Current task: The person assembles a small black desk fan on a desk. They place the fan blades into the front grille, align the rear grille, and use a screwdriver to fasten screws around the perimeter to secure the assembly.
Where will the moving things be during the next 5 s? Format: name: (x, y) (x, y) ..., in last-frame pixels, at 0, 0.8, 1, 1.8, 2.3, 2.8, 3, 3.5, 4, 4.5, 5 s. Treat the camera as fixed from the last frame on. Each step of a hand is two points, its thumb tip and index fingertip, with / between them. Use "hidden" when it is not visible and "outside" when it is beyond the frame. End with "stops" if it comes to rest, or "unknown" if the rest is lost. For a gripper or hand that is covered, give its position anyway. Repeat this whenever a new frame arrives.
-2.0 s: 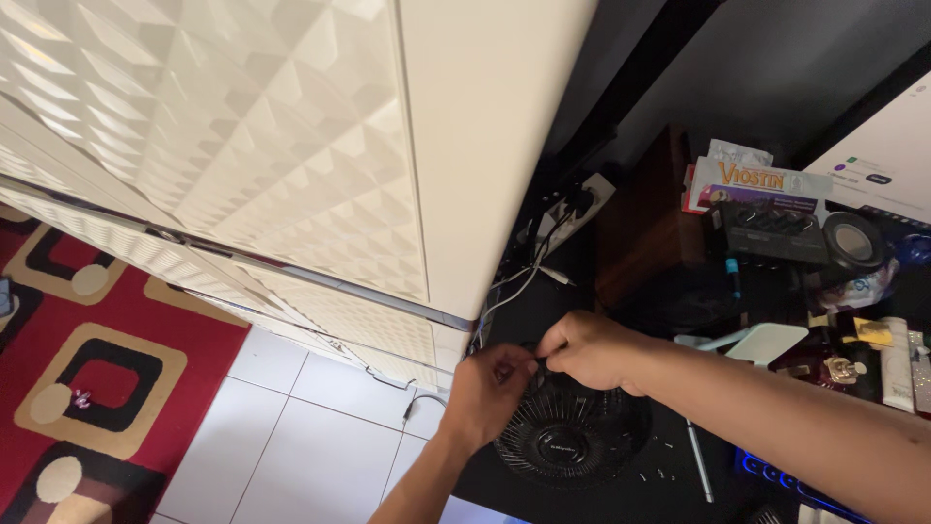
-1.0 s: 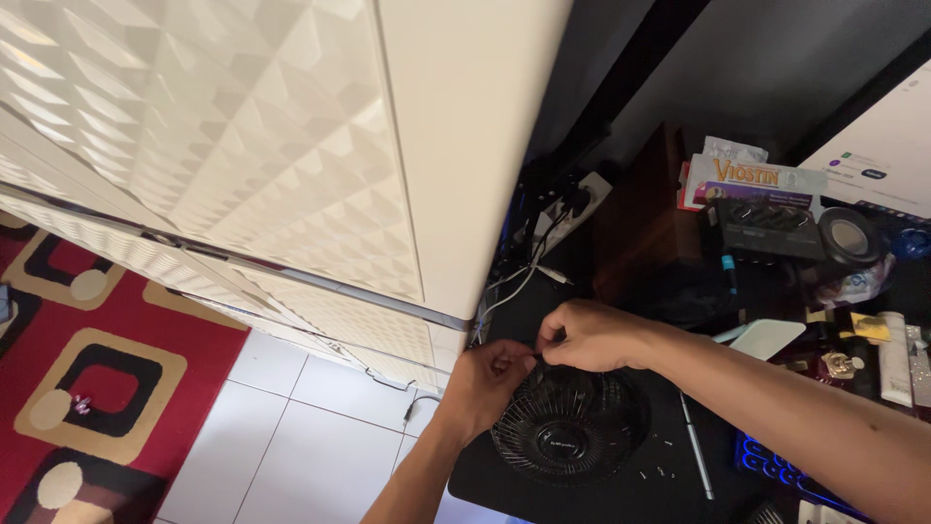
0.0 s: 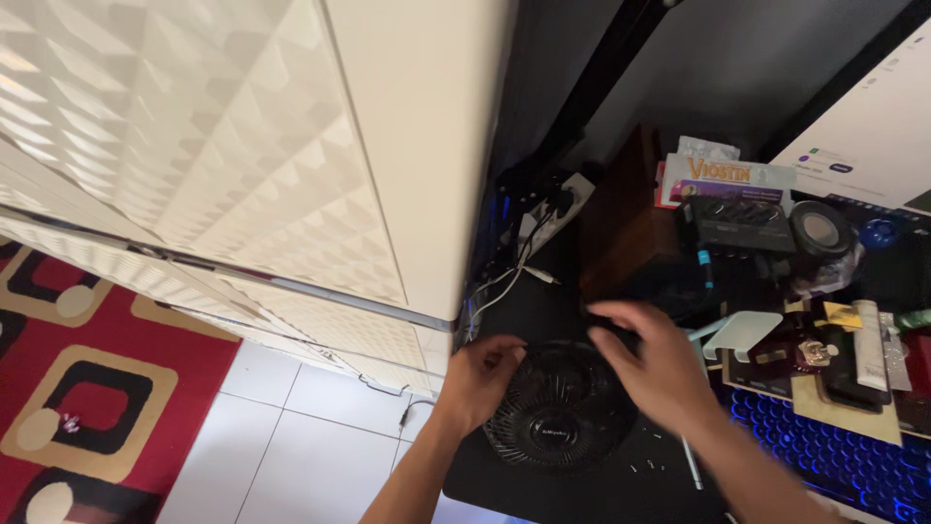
small black desk fan: (559, 409) (563, 399) (563, 400) (559, 399) (561, 399) (560, 395) (559, 400) (542, 399) (546, 394) stops
slim silver screwdriver: (689, 457) (689, 457) (689, 457) (689, 457) (684, 434) (692, 442) (673, 418) (533, 394) (523, 390) (533, 393) (530, 391)
right hand: (594, 337)/(596, 309) (610, 398)/(639, 354) (610, 396)/(640, 353) (606, 398)/(638, 353) (687, 446)/(699, 431) (692, 456)/(707, 443) (690, 466)/(699, 429) (539, 405)/(551, 394) (524, 396)/(538, 384) stops

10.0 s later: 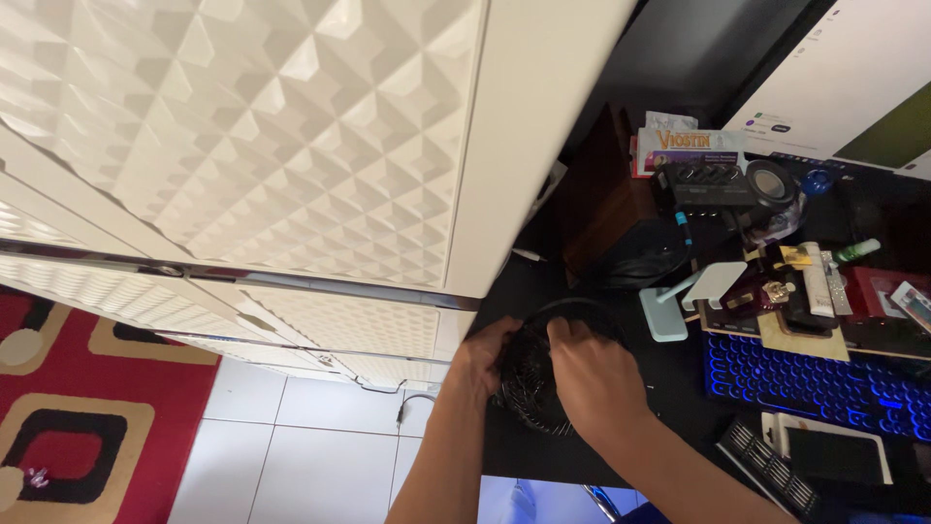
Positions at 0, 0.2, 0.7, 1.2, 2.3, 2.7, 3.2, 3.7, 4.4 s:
left hand: (520, 319)/(529, 331) (520, 318)/(529, 333) (520, 320)/(528, 334) (521, 318)/(528, 332) (519, 316)/(513, 330) (513, 318)/(508, 332) (512, 321)/(520, 325) (508, 322)/(514, 329) (509, 318)/(505, 331)
right hand: (565, 349)/(565, 332) (550, 364)/(571, 350) (571, 349)/(566, 336) (549, 362)/(568, 341) (554, 354)/(557, 339) (550, 354)/(550, 342) (537, 359)/(540, 344) (542, 356)/(542, 343) (545, 349)/(547, 351)

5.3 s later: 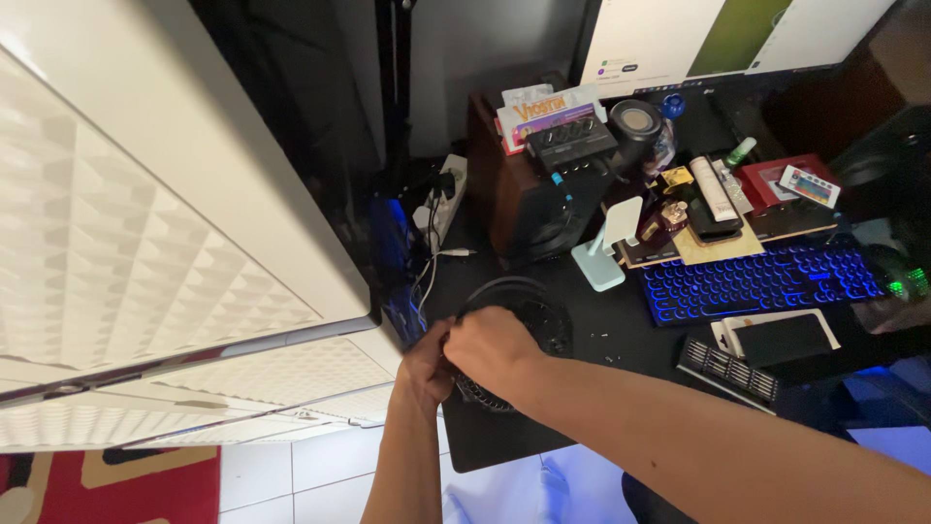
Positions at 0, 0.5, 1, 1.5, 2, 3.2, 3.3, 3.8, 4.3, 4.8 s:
left hand: (451, 318)/(464, 324) (453, 321)/(460, 328) (453, 323)/(457, 332) (452, 322)/(462, 324) (452, 323)/(463, 328) (452, 322)/(464, 329) (452, 323)/(467, 328) (453, 321)/(458, 325) (453, 326)/(462, 321) (496, 367)/(446, 313)
right hand: (475, 356)/(475, 355) (480, 338)/(489, 330) (484, 347)/(483, 348) (473, 330)/(489, 335) (479, 357)/(485, 357) (469, 346)/(465, 330) (473, 357)/(472, 349) (480, 339)/(487, 323) (483, 339)/(485, 341) (589, 334)/(590, 326)

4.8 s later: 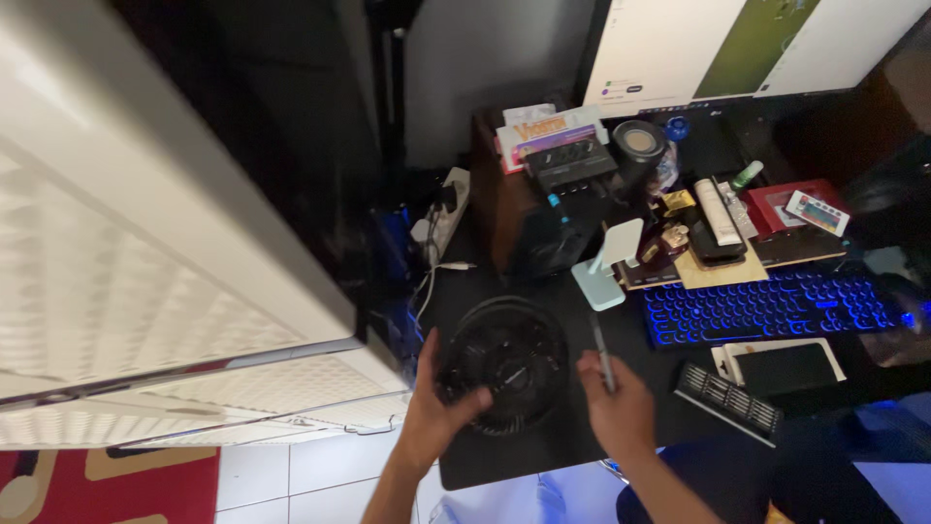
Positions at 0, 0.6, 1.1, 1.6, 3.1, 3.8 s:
slim silver screwdriver: (602, 354) (571, 341) (572, 340) (571, 342) (614, 333) hidden
tiny silver screw: hidden hidden hidden hidden (596, 353) (532, 300)
left hand: (487, 395)/(440, 336) (508, 428)/(462, 325) (516, 298)/(512, 297) (514, 297)/(512, 299) (514, 300)/(519, 303) (517, 304)/(519, 305)
right hand: (583, 363)/(585, 354) (553, 358)/(559, 326) (555, 356)/(561, 325) (554, 358)/(560, 325) (600, 353)/(602, 348) (539, 305)/(539, 300)

